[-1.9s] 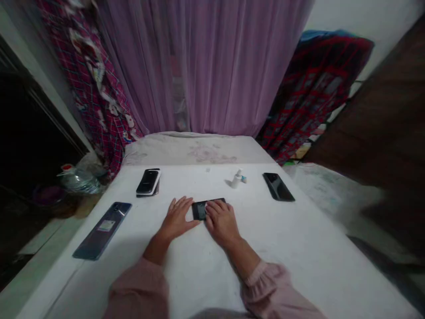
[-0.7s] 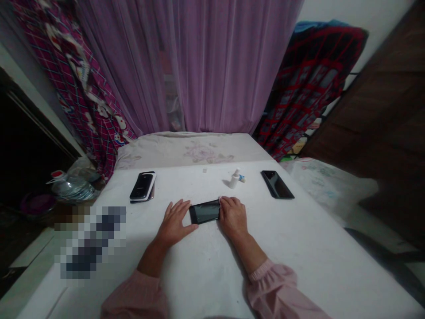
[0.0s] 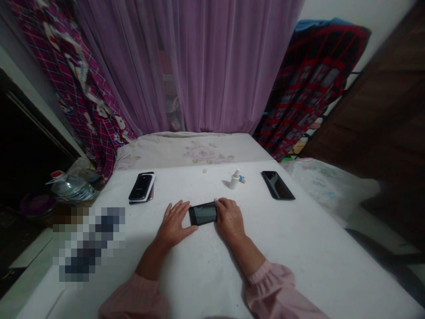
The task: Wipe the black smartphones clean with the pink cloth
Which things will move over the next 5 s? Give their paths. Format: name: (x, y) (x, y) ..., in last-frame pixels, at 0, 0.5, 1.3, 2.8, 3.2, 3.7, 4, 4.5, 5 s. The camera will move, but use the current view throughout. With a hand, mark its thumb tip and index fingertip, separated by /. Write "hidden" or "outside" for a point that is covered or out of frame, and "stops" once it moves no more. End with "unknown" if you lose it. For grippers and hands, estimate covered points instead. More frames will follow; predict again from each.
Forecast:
pink cloth: (216, 202) (223, 205) (211, 212) (225, 212) hidden hidden hidden (210, 208) (205, 212)
right hand: (219, 209)/(214, 200) (226, 212)/(222, 204) (214, 222)/(208, 212) (226, 217)/(222, 213) (221, 204)/(218, 203) (217, 206)/(213, 204) (203, 210)/(200, 208) (211, 210)/(209, 210) (207, 216)/(204, 215)

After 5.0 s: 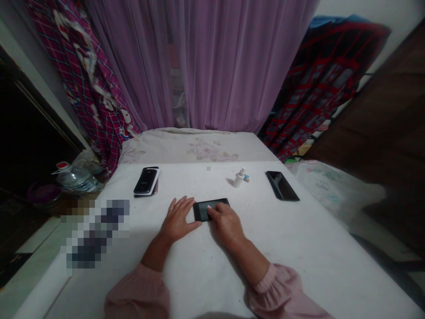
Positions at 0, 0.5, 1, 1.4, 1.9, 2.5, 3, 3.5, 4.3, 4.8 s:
black smartphone: (211, 209) (210, 210) (212, 210) (206, 210) (211, 209) (217, 206) (214, 209) (222, 208) (211, 209) (219, 208)
pink cloth: (209, 208) (216, 203) (227, 204) (209, 201) (198, 207) (200, 205) (200, 211) (197, 204) (204, 211) (197, 208)
right hand: (211, 212)/(208, 212) (218, 207)/(214, 204) (229, 209)/(225, 206) (211, 204)/(207, 203) (198, 211)/(196, 210) (200, 210)/(198, 210) (201, 215)/(199, 217) (198, 209)/(195, 206) (205, 214)/(203, 216) (197, 213)/(195, 212)

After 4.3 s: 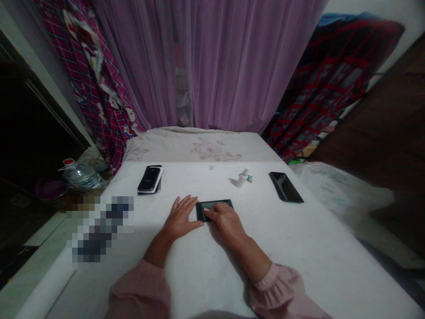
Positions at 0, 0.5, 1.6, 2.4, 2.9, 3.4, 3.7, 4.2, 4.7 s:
black smartphone: (214, 208) (222, 208) (209, 211) (205, 212) (211, 211) (211, 211) (214, 211) (213, 211) (217, 209)
pink cloth: (207, 210) (199, 207) (213, 204) hidden hidden hidden hidden (217, 208) (196, 215)
right hand: (207, 214)/(205, 215) (200, 212)/(198, 211) (214, 208)/(210, 205) (208, 209)/(205, 207) (218, 205)/(215, 204) (217, 206)/(214, 204) (234, 206)/(230, 203) (219, 214)/(215, 209) (197, 220)/(194, 219)

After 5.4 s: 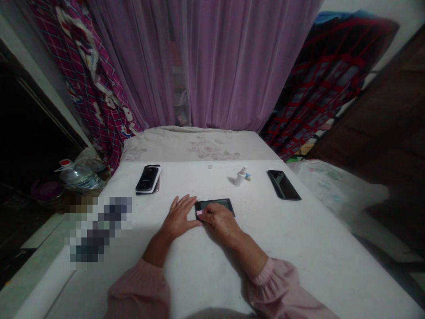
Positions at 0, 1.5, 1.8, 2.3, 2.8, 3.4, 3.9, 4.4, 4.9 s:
pink cloth: (199, 213) (221, 212) (228, 210) (227, 210) (231, 195) (257, 211) (258, 214) (228, 208) (227, 202)
right hand: (200, 216)/(200, 219) (223, 217)/(218, 217) (232, 215)/(224, 213) (233, 216)/(223, 212) (234, 197)/(231, 194) (258, 203)/(254, 198) (260, 206)/(253, 201) (231, 218)/(222, 207) (232, 219)/(224, 202)

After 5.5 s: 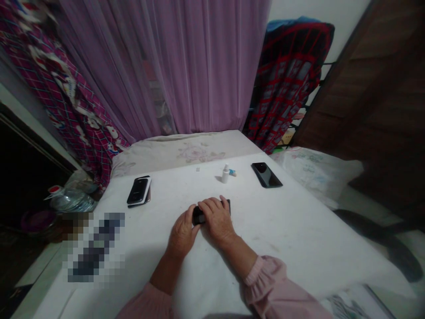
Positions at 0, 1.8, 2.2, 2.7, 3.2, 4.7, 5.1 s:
black smartphone: (207, 213) (217, 217) (220, 222) (215, 217) (209, 212) stops
pink cloth: hidden (234, 208) (237, 213) (230, 207) (219, 196) hidden (209, 198)
left hand: (197, 223)/(195, 205) (194, 222)/(201, 215) (204, 232)/(205, 227) (207, 227)/(203, 209) (197, 223)/(192, 208) (195, 222)/(195, 205) (198, 221)/(195, 205)
right hand: (204, 211)/(197, 204) (235, 208)/(233, 204) (242, 213)/(239, 213) (234, 210)/(229, 207) (223, 198)/(219, 197) (200, 211)/(195, 205) (214, 207)/(208, 200)

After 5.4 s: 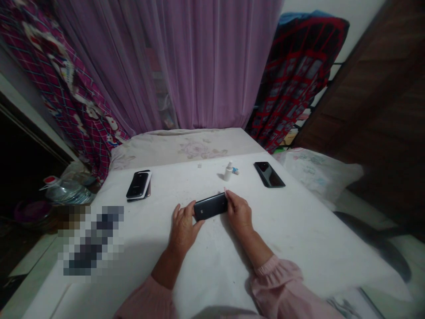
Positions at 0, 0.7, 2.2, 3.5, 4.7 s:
pink cloth: (226, 192) (234, 195) (205, 210) (203, 210) (195, 201)
right hand: (229, 199)/(224, 191) (236, 199)/(231, 194) (206, 224)/(202, 211) (204, 229)/(199, 211) (197, 213)/(191, 201)

